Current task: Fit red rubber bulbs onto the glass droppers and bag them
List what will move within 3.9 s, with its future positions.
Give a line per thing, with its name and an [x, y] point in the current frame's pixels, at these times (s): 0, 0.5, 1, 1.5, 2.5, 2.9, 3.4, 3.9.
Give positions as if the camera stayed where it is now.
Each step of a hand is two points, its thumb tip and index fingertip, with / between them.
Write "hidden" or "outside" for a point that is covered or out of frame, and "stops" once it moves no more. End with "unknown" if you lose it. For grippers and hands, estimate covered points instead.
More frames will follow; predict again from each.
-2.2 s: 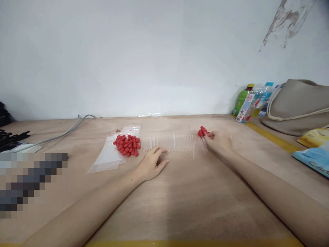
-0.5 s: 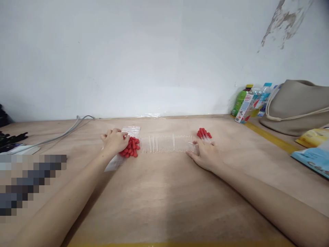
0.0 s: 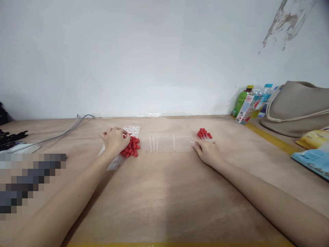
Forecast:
clear glass dropper tube: [194, 143] [192, 141] [177, 155] [176, 155] [176, 156] [176, 157] [177, 157] [177, 160]
red rubber bulb: [125, 136] [168, 152] [168, 156] [166, 156] [165, 155] [166, 155] [167, 157] [167, 160]
left hand: [127, 135]/[127, 136] [162, 152]/[165, 153] [164, 155]/[168, 154] [167, 157]/[168, 156] [169, 155]/[170, 156] [171, 156]/[172, 157] [171, 159]/[173, 158] [172, 162]/[173, 163]
right hand: [194, 145]/[196, 148] [194, 144]/[193, 142] [183, 157]/[177, 155] [182, 158]/[176, 155] [180, 159]/[172, 158] [180, 159]/[173, 158] [181, 159]/[178, 157] [181, 160]/[180, 163]

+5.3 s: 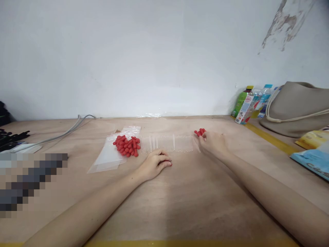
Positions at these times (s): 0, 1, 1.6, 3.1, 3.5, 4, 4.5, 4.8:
red rubber bulb: hidden [166, 159] [164, 154] [167, 162] [166, 163] [166, 163] [169, 154] [182, 137]
clear glass dropper tube: hidden [194, 142] [180, 148] [176, 161] [175, 163] [175, 163] [179, 155] [191, 141]
left hand: [171, 163]/[173, 163] [168, 160]/[170, 161] [165, 156]/[169, 154] [170, 164]/[171, 164] [171, 165]/[171, 165] [171, 165]/[172, 164] [167, 161]/[169, 150] [168, 161]/[170, 160]
right hand: [200, 136]/[204, 143] [197, 141]/[198, 143] [186, 153]/[181, 149] [181, 161]/[177, 162] [179, 162]/[178, 165] [177, 162]/[177, 168] [183, 156]/[181, 158] [193, 143]/[192, 146]

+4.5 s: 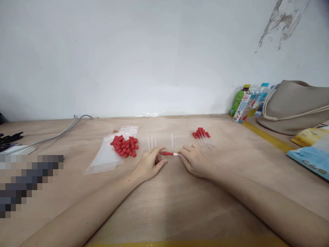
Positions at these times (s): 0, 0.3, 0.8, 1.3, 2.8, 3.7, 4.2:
red rubber bulb: [168, 154] [181, 136] [200, 122] [197, 127] hidden hidden hidden
clear glass dropper tube: [177, 154] [189, 141] [206, 128] [203, 133] hidden hidden hidden
clear glass dropper tube: hidden hidden hidden hidden [190, 134] [179, 143] [179, 147]
left hand: [166, 160]/[167, 150] [166, 160]/[168, 160] [166, 161]/[168, 161] [166, 161]/[168, 161] [167, 161]/[168, 161] [136, 140]/[136, 142] [138, 135]/[142, 133]
right hand: [181, 155]/[179, 157] [191, 143]/[190, 145] [203, 130]/[205, 133] [200, 134]/[206, 139] [191, 137]/[194, 138] [185, 149]/[180, 147] [185, 150]/[181, 150]

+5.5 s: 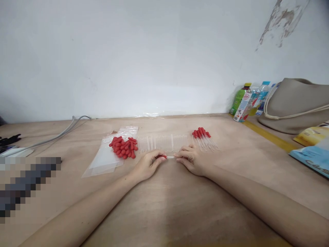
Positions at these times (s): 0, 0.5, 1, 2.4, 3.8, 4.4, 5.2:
clear glass dropper tube: [173, 157] [173, 159] [173, 160] [203, 136] hidden hidden hidden
red rubber bulb: [163, 156] [163, 160] [164, 162] [198, 130] hidden hidden hidden
clear glass dropper tube: hidden hidden hidden hidden [182, 144] [181, 144] [178, 150]
red rubber bulb: hidden hidden hidden hidden hidden [137, 133] [160, 155]
left hand: [165, 157]/[167, 158] [166, 161]/[168, 162] [168, 163]/[168, 163] [166, 163]/[167, 163] [133, 137]/[136, 138] [137, 132]/[137, 133] [163, 158]/[160, 155]
right hand: [179, 159]/[175, 159] [179, 159]/[176, 161] [176, 160]/[180, 165] [200, 138]/[205, 143] [187, 146]/[187, 148] [186, 147]/[184, 147] [183, 152]/[180, 151]

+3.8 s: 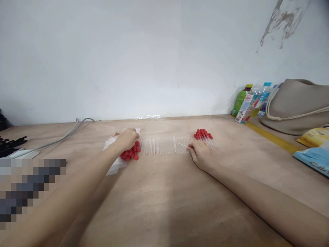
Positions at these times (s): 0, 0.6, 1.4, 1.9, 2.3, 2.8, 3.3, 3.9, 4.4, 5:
clear glass dropper tube: [184, 145] [184, 146] [181, 152] [174, 156] [174, 156] [174, 160] [174, 163] [172, 163] [202, 131] [204, 138]
red rubber bulb: hidden [139, 135] [163, 157] [163, 156] [164, 156] [165, 160] [165, 163] [164, 163] [197, 125] [199, 132]
left hand: [136, 139]/[139, 140] [139, 134]/[140, 135] [165, 159]/[162, 157] [166, 158]/[169, 155] [167, 159]/[169, 157] [168, 162]/[170, 163] [169, 164]/[170, 165] [167, 164]/[169, 160] [165, 163]/[166, 164] [165, 163]/[167, 163]
right hand: [189, 148]/[189, 150] [189, 148]/[186, 149] [186, 154]/[183, 153] [182, 158]/[177, 157] [180, 160]/[176, 159] [181, 160]/[175, 161] [178, 162]/[176, 164] [177, 164]/[177, 167] [201, 133]/[205, 138] [204, 139]/[207, 142]

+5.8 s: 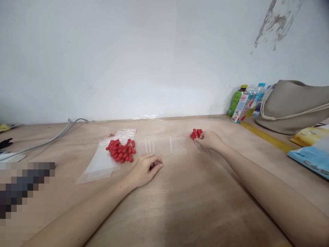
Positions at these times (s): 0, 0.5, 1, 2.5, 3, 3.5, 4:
clear glass dropper tube: hidden hidden [186, 144] [175, 151] [175, 151] [170, 157] [171, 160]
left hand: [161, 165]/[163, 165] [161, 164]/[163, 165] [161, 165]/[163, 165] [124, 141]/[124, 142] [159, 159]/[160, 155] [162, 157]/[163, 157] [165, 163]/[166, 164]
right hand: [196, 139]/[202, 144] [192, 140]/[196, 145] [188, 142]/[191, 147] [180, 155]/[177, 155] [180, 155]/[176, 153] [176, 161]/[173, 159] [177, 162]/[173, 163]

